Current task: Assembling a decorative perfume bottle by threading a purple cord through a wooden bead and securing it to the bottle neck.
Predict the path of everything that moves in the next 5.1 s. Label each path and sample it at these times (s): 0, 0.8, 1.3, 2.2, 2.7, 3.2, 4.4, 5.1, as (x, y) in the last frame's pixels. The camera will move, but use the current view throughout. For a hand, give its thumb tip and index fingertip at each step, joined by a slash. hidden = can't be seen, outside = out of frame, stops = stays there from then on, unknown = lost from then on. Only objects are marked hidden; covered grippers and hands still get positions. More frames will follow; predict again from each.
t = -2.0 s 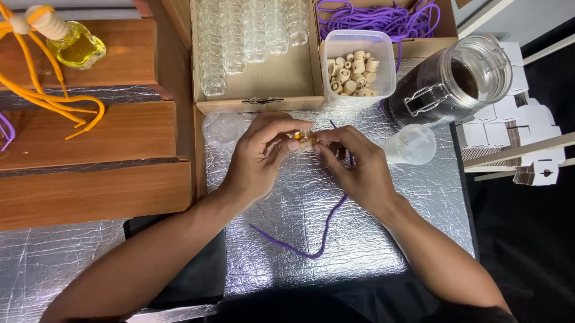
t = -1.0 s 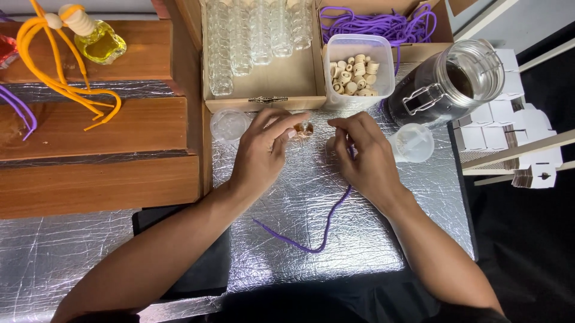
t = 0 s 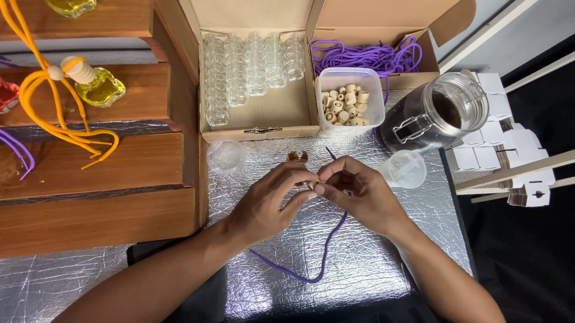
left hand: (310, 193)/(317, 178) (306, 193)/(310, 180) (306, 192)/(315, 178) (300, 185)/(308, 171) (303, 184)/(312, 170) (302, 187)/(309, 174) (302, 183)/(308, 168) (300, 180)/(304, 172)
right hand: (317, 192)/(319, 180) (329, 170)/(330, 165) (325, 174)/(329, 172) (327, 169)/(324, 162) (322, 179)/(316, 176) (314, 185)/(310, 172) (317, 181)/(316, 166) (312, 187)/(309, 170)

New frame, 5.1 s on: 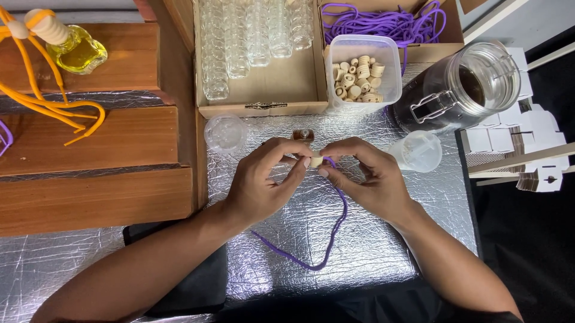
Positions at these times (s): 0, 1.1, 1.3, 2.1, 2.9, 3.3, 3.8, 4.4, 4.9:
ribbed wooden bead cap: (315, 161) (327, 161) (326, 162) (328, 157) (337, 151) (342, 146) (347, 144) (340, 152) (333, 158)
purple cord: (334, 231) (335, 228) (335, 227) (337, 220) (343, 210) (346, 201) (353, 192) (354, 193) (352, 198)
left hand: (307, 162)/(312, 153) (309, 161)/(318, 156) (309, 164)/(319, 153) (310, 165)/(322, 150) (311, 171)/(326, 142) (312, 183)/(328, 140) (315, 197)/(332, 140) (315, 177)/(331, 146) (315, 172)/(324, 150)
right hand: (320, 170)/(319, 151) (327, 166)/(326, 150) (327, 165)/(324, 150) (330, 161)/(329, 144) (335, 153)/(336, 136) (340, 151)/(342, 133) (345, 148)/(348, 130) (339, 154)/(341, 136) (333, 160)/(333, 142)

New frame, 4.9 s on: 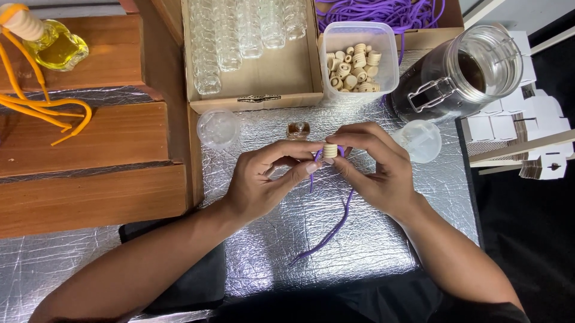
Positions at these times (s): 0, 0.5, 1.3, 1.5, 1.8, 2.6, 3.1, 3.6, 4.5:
ribbed wooden bead cap: (330, 151) (331, 149) (338, 143) (341, 140) (342, 139) (345, 136) (345, 136) (345, 135) (331, 154)
purple cord: (350, 192) (350, 192) (346, 181) (348, 179) (350, 173) (358, 139) (358, 139) (359, 137) (323, 170)
left hand: (312, 166)/(320, 143) (313, 167)/(321, 141) (316, 178)/(327, 138) (316, 185)/(327, 138) (318, 193)/(329, 139) (321, 207)/(331, 134) (322, 209)/(333, 135) (321, 217)/(334, 137) (309, 175)/(320, 146)
right hand: (330, 153)/(329, 134) (331, 152)/(332, 135) (337, 146)/(339, 130) (339, 144)/(341, 127) (342, 142)/(343, 125) (343, 140)/(347, 123) (344, 140)/(348, 123) (343, 139)/(348, 122) (330, 156)/(331, 139)

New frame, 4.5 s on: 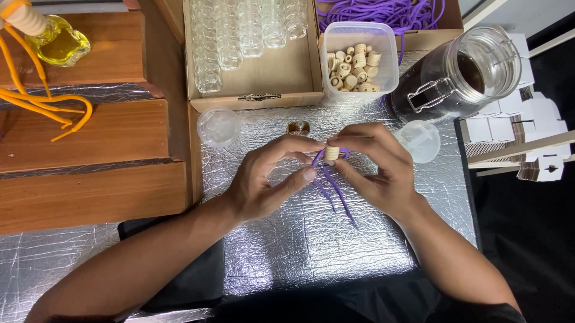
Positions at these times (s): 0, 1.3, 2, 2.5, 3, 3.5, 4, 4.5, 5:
ribbed wooden bead cap: (332, 153) (314, 172) (305, 157) (296, 129) (296, 133) (295, 141) (302, 144) stops
purple cord: (323, 169) (328, 173) (315, 164) (301, 156) (300, 172) (297, 188) (298, 195) (297, 199) (297, 201)
left hand: (309, 174)/(321, 145) (318, 177)/(325, 136) (312, 165)/(322, 147) (298, 131)/(300, 116) (298, 132)/(302, 118) (296, 139)/(299, 124) (303, 146)/(305, 131) (299, 148)/(308, 129) (297, 149)/(305, 129)
right hand: (330, 155)/(332, 138) (336, 160)/(314, 175) (311, 181)/(296, 183) (294, 200)/(283, 210) (292, 229)/(278, 238) (290, 244)/(278, 251) (286, 250)/(276, 259) stops

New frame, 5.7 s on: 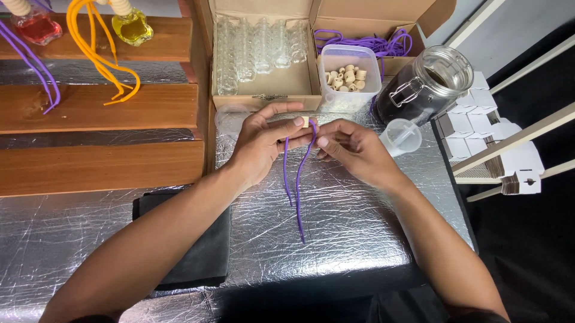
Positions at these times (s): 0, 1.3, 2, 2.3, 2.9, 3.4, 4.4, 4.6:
ribbed wooden bead cap: (305, 121) (323, 130) (325, 129) (326, 126) (327, 124) (328, 123) (313, 134) (318, 134)
purple cord: (304, 160) (315, 159) (317, 152) (318, 151) (321, 148) (323, 148) (319, 155) (325, 148)
left hand: (304, 121)/(304, 105) (313, 132)/(318, 125) (311, 131)/(319, 120) (310, 134)/(320, 120) (311, 137)/(320, 120) (312, 139)/(320, 120) (312, 137)/(312, 122) (315, 140)/(317, 125)
right hand: (320, 144)/(313, 136) (323, 138)/(321, 123) (324, 134)/(324, 121) (325, 132)/(324, 118) (327, 130)/(326, 116) (328, 128)/(326, 115) (320, 140)/(319, 118) (340, 120)/(320, 121)

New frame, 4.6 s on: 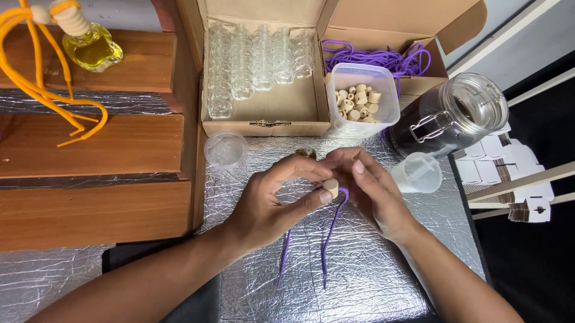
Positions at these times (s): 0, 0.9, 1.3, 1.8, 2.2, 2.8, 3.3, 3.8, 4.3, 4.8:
ribbed wooden bead cap: (331, 188) (313, 169) (310, 161) (301, 145) (305, 147) (303, 143) (303, 144) (312, 167) (324, 180) (326, 178)
purple cord: (340, 206) (314, 205) (310, 195) (303, 193) (303, 210) (305, 211) (304, 212) (291, 210) (293, 214) (299, 210)
left hand: (327, 196)/(330, 174) (315, 175)/(313, 165) (310, 160)/(307, 149) (302, 145)/(299, 131) (305, 146)/(304, 132) (301, 143)/(299, 128) (303, 145)/(300, 129) (313, 168)/(314, 155) (320, 183)/(320, 174) (315, 183)/(319, 174)
right hand: (356, 165)/(329, 159) (324, 188)/(297, 179) (303, 216)/(283, 226) (296, 236)/(282, 252) (292, 263)/(284, 285) (297, 266)/(290, 300) (297, 266)/(287, 302) (317, 208)/(303, 199) (321, 189)/(322, 169) (327, 187)/(326, 168)

